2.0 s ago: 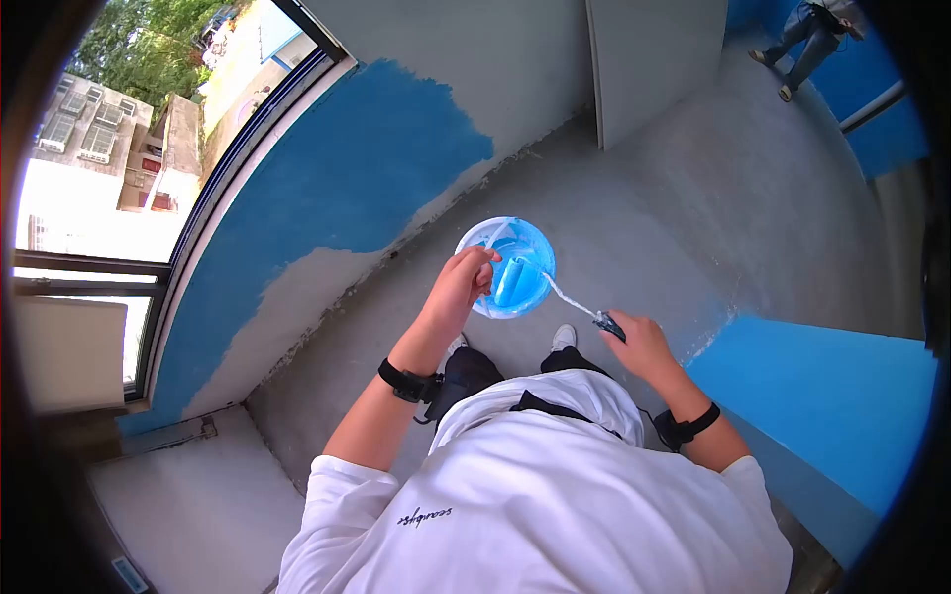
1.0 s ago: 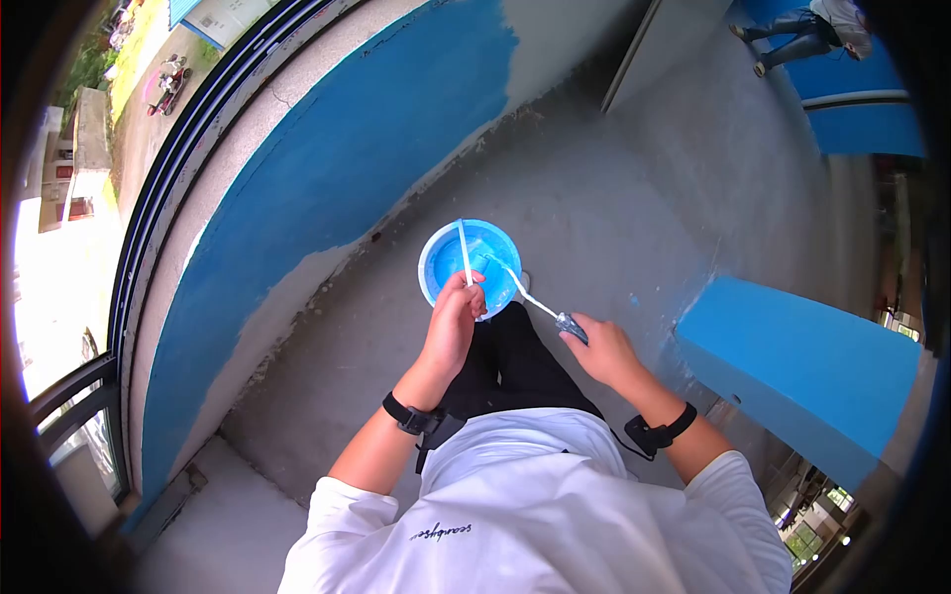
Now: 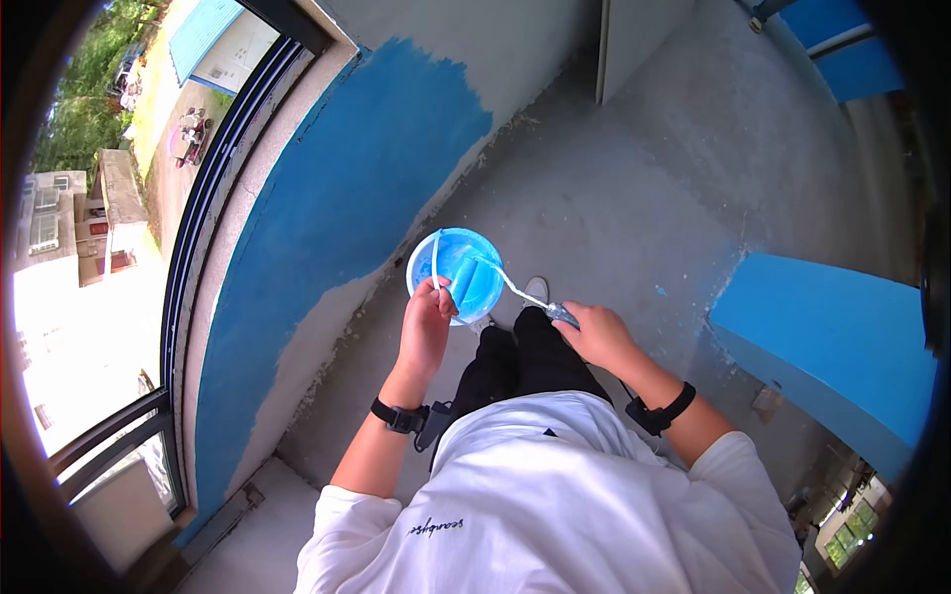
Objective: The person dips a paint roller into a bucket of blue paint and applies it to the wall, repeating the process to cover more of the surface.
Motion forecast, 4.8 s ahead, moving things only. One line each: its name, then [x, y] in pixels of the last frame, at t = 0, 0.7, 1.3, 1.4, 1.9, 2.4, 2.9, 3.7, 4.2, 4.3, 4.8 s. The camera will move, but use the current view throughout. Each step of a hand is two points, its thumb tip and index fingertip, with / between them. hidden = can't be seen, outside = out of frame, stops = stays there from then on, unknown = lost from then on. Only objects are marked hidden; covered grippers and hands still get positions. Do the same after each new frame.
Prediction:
small white bucket of blue paint: [455, 276] [487, 282] [469, 321] [462, 327] [447, 315] [460, 262] [460, 243] stops
small paint roller with dark handle: [516, 290] [552, 297] [539, 317] [534, 318] [497, 300] [486, 249] [480, 230] [482, 233] [483, 232] [483, 231] [490, 227]
left hand: [436, 294]/[447, 285] [471, 299]/[478, 288] [458, 338]/[468, 327] [455, 342]/[464, 333] [456, 319]/[465, 319] [464, 262]/[465, 270] [467, 239]/[464, 250] stops
right hand: [559, 322]/[571, 317] [602, 327]/[611, 317] [589, 346]/[590, 326] [584, 348]/[585, 328] [544, 308]/[544, 293] [515, 240]/[510, 233] [503, 228]/[504, 221] [503, 230]/[504, 225] [506, 231]/[507, 225] stops

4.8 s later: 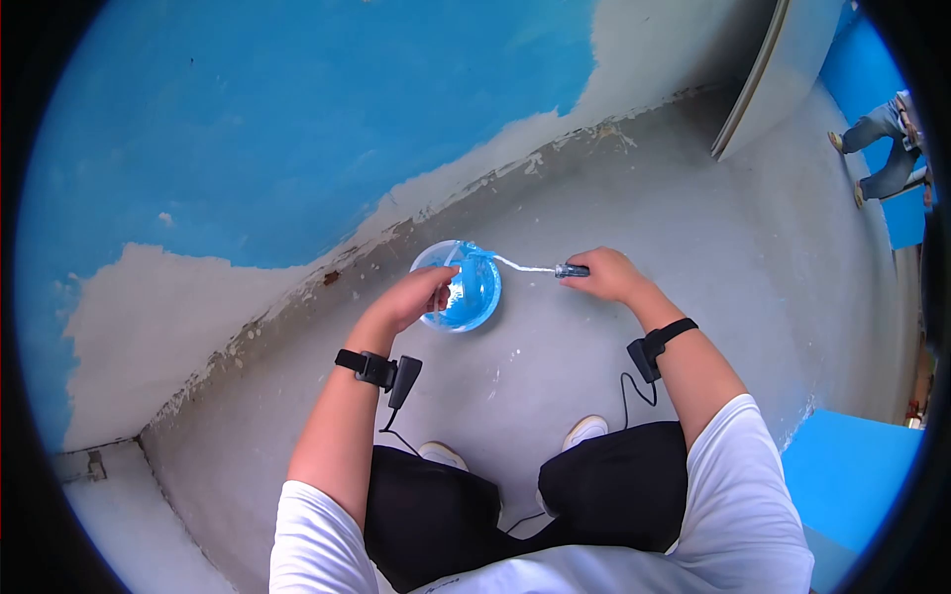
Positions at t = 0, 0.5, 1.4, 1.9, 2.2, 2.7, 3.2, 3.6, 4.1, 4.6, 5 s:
small paint roller with dark handle: [522, 269] [529, 269] [521, 283] [525, 282] [524, 279] [523, 282] [524, 279] [523, 279] [576, 216] [586, 177] [580, 160]
left hand: [453, 267]/[446, 288] [431, 268]/[428, 289] [431, 268]/[426, 289] [431, 269]/[428, 290] [432, 270]/[427, 290] [431, 269]/[428, 291] [432, 270]/[427, 292] [432, 270]/[427, 291] [431, 270]/[428, 291] [435, 274]/[434, 292] [458, 282]/[447, 297]
right hand: [567, 284]/[571, 275] [575, 288]/[581, 279] [566, 296]/[572, 288] [570, 294]/[578, 286] [566, 294]/[573, 288] [568, 294]/[574, 287] [567, 292]/[574, 286] [566, 293]/[570, 286] [603, 254]/[613, 263] [594, 209]/[586, 229] [585, 188]/[569, 205]

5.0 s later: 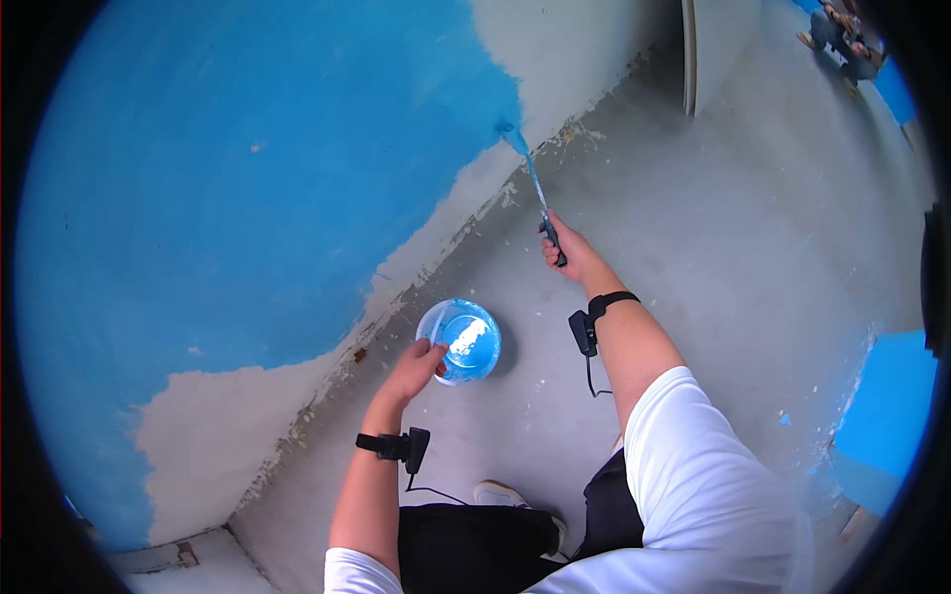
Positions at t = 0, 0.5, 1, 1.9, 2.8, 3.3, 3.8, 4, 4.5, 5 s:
small paint roller with dark handle: [536, 184] [516, 189] [515, 203] [510, 213] [520, 189] [514, 202] [510, 208] [512, 197] [512, 203] [550, 185]
left hand: [446, 345]/[443, 360] [437, 343]/[444, 342] stops
right hand: [550, 210]/[541, 232] [526, 217]/[521, 242] [532, 231]/[536, 256] [526, 239]/[536, 260] [528, 216]/[529, 242] [530, 234]/[536, 252] [528, 241]/[538, 252] [529, 235]/[540, 246] [532, 235]/[541, 246] [554, 210]/[551, 236]

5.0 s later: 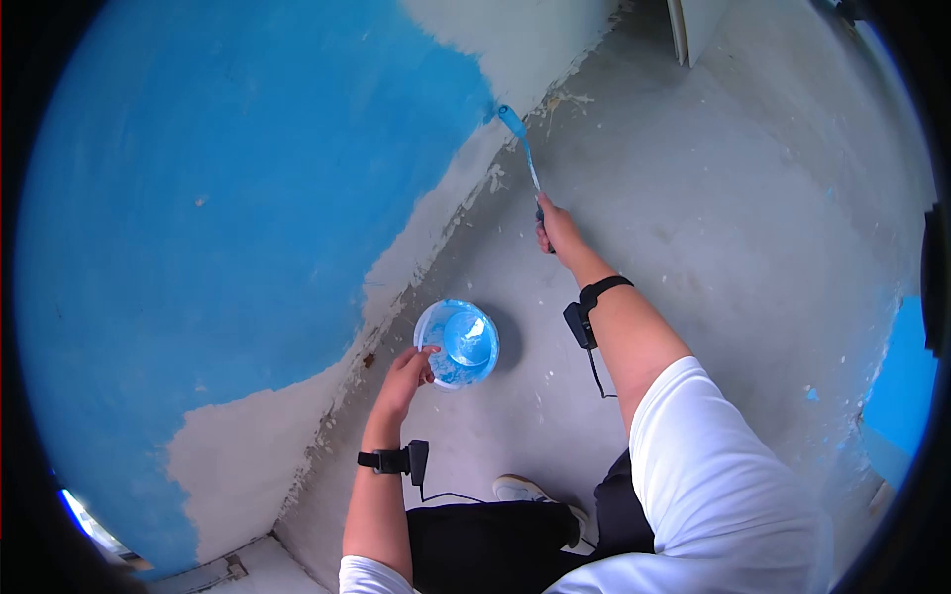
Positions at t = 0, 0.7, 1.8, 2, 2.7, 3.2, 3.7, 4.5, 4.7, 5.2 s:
small white bucket of blue paint: [456, 345] [460, 341] [457, 341] [457, 341] [459, 341] [458, 340] [457, 340] [456, 343] [452, 344] [413, 374]
small paint roller with dark handle: [530, 166] [498, 188] [501, 169] [511, 139] [518, 151] [491, 190] [507, 161] [496, 172] [493, 201] [485, 191]
left hand: [426, 356]/[440, 352] [424, 354]/[439, 351] [428, 352]/[441, 353] [428, 352]/[441, 353] [425, 357]/[439, 354] [423, 352]/[439, 353] [424, 356]/[439, 354] [423, 357]/[438, 356] [422, 359]/[435, 360] [382, 372]/[389, 389]
right hand: [539, 193]/[539, 222] [517, 218]/[523, 241] [523, 204]/[532, 217] [518, 177]/[521, 196] [525, 181]/[520, 209] [509, 223]/[510, 251] [514, 193]/[510, 221] [513, 210]/[517, 236] [514, 230]/[523, 247] [519, 225]/[533, 225]

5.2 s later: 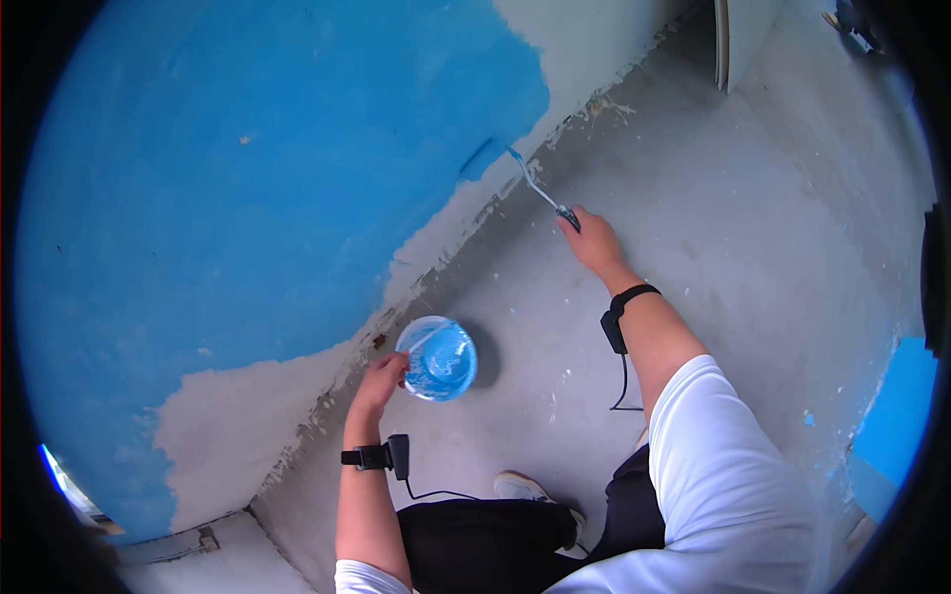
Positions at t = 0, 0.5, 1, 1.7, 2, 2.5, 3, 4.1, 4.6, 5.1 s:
small white bucket of blue paint: [435, 358] [412, 381] [410, 384] [405, 385] stops
small paint roller with dark handle: [530, 183] [540, 190] [516, 200] [519, 198] [517, 202] [522, 176] [527, 190] [537, 157] [521, 199] [511, 214]
left hand: [404, 353]/[408, 371] [373, 375]/[380, 390] [368, 378]/[376, 392] [370, 374]/[379, 388] stops
right hand: [561, 220]/[573, 223] [570, 224]/[581, 225] [545, 234]/[557, 235] [544, 231]/[556, 232] [543, 231]/[559, 231] [558, 222]/[566, 212] [555, 222]/[567, 212] [566, 204]/[570, 206] [555, 227]/[563, 226] [536, 251]/[543, 254]

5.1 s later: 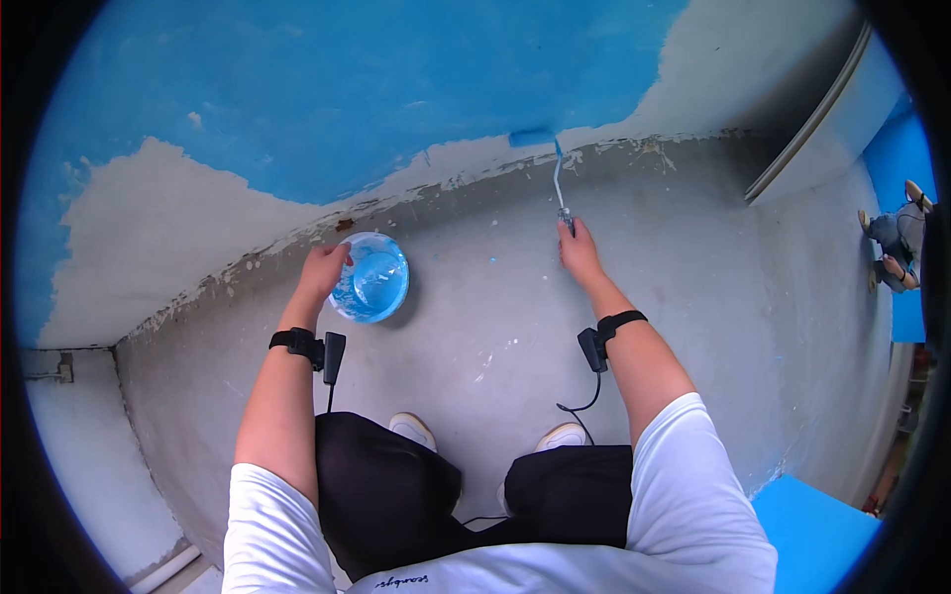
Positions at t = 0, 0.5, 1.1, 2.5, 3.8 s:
small paint roller with dark handle: [556, 178] [558, 167] [555, 167] [535, 180] [538, 175]

